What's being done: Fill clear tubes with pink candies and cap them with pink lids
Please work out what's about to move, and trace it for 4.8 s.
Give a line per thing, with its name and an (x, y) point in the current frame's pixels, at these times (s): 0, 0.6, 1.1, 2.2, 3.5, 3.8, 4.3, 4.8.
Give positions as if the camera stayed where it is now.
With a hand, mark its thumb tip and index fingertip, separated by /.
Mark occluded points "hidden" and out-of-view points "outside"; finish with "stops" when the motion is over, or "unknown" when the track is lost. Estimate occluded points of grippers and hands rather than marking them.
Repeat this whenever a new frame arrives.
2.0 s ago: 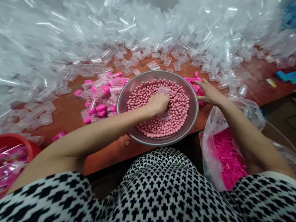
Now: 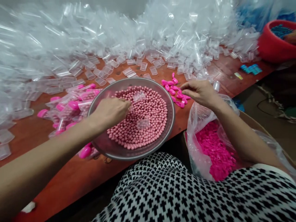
clear plastic tube: (147, 106) (151, 105) (157, 108) (148, 110) (55, 113) hidden hidden hidden
pink flip lid: hidden hidden (163, 97) (156, 106) (59, 106) hidden hidden hidden
clear plastic tube: (143, 124) (143, 124) (143, 124) (143, 124) (138, 120) (132, 108) (142, 109) (151, 110)
left hand: (129, 110)/(129, 114) (154, 105)/(149, 103) (158, 110)/(158, 107) (152, 110)/(155, 104) (74, 106)/(74, 98) (130, 106)/(135, 102) (142, 117)/(142, 122) (153, 104)/(152, 103)
right hand: (180, 94)/(176, 93) (171, 99)/(172, 98) (164, 102)/(158, 95) (160, 105)/(154, 99) (142, 122)/(141, 117) (130, 117)/(135, 106) (183, 95)/(181, 95) (185, 102)/(179, 101)

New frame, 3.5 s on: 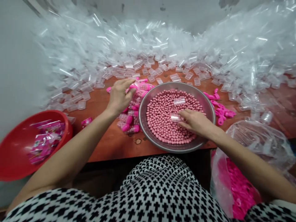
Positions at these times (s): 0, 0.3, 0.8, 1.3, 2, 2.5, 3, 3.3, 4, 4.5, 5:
clear plastic tube: (176, 118) (184, 106) (190, 110) (196, 114) (200, 114) (193, 114) (193, 115) (191, 115) (194, 111) (190, 108) hidden
pink flip lid: hidden hidden hidden hidden (216, 109) (199, 114) (200, 115) (196, 114) (203, 110) (197, 105) hidden
left hand: (141, 90)/(142, 85) (187, 104)/(186, 102) (178, 117)/(175, 122) (201, 109)/(197, 108) (200, 118)/(199, 119) (197, 117)/(201, 117) (197, 118)/(202, 118) (197, 117)/(201, 118) (197, 114)/(201, 113) (194, 109)/(199, 107) (158, 91)/(159, 85)
right hand: (178, 122)/(178, 117) (176, 113)/(184, 105) (224, 112)/(221, 111) (224, 119)/(216, 117) (215, 114)/(212, 105) (202, 117)/(198, 114) (202, 119)/(198, 118) (198, 119)/(194, 115) (209, 109)/(197, 106) (201, 101)/(191, 107) (209, 98)/(204, 97)

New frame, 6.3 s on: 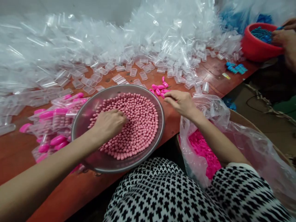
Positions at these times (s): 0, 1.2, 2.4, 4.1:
clear plastic tube: hidden (136, 118) (125, 119) hidden
pink flip lid: hidden (142, 114) (126, 109) hidden
left hand: (124, 120)/(124, 124) (135, 123)/(139, 119) (123, 116)/(131, 109) unknown
right hand: (164, 100)/(161, 99) (141, 115)/(143, 107) (142, 122)/(136, 107) (158, 91)/(156, 85)

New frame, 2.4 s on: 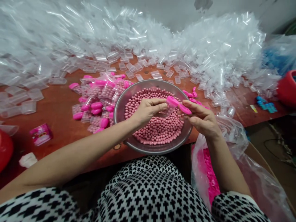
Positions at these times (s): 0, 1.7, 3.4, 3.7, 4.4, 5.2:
right hand: (187, 118)/(182, 104) (198, 98)/(193, 93) unknown

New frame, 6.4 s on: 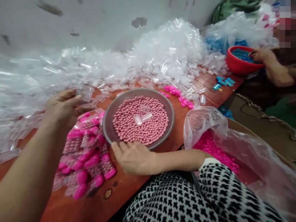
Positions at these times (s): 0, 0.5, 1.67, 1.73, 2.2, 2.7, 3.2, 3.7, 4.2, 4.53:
metal bowl of pink candies: (139, 121) (132, 127) stops
clear plastic tube: hidden (128, 135) (116, 150) (120, 150) (116, 160) (123, 137) (127, 125) (124, 126) (122, 111) (126, 110)
clear plastic tube: hidden hidden hidden hidden (134, 148) (156, 126) (143, 130) (143, 130) (143, 130) hidden
bunch of clear plastic tubes: (143, 116) (143, 116) (143, 116) (143, 116) (143, 116) (143, 116) (143, 116) (143, 116) (143, 116) (129, 142)
right hand: (120, 154)/(115, 145) (129, 138)/(124, 135) (140, 143)/(143, 137) (134, 151)/(138, 144) (119, 167)/(130, 163) (153, 130)/(159, 132) (143, 90)/(144, 89) (141, 85)/(141, 82) (127, 117)/(127, 110) (133, 150)/(127, 138)

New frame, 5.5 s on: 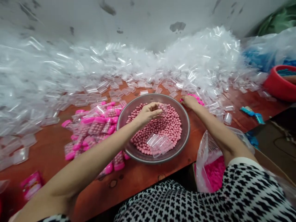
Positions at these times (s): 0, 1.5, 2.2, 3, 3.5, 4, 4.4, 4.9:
clear plastic tube: (161, 109) (159, 116) (161, 116) (154, 115) hidden hidden hidden hidden
pink flip lid: hidden (165, 114) (170, 114) (158, 108) (114, 116) hidden hidden hidden
clear plastic tube: hidden hidden hidden hidden (153, 140) (152, 125) (158, 120) (168, 111)
left hand: (165, 111)/(163, 107) (164, 117)/(167, 117) (166, 118)/(168, 114) (156, 112)/(158, 111) (117, 119)/(118, 112) (153, 126)/(153, 126) (158, 117)/(159, 121) (172, 110)/(169, 108)
right hand: (181, 102)/(181, 101) (165, 118)/(164, 118) (174, 111)/(169, 109) (165, 104)/(152, 114) (160, 139)/(155, 137) (174, 115)/(172, 112) (190, 97)/(188, 95) (188, 97)/(185, 92)

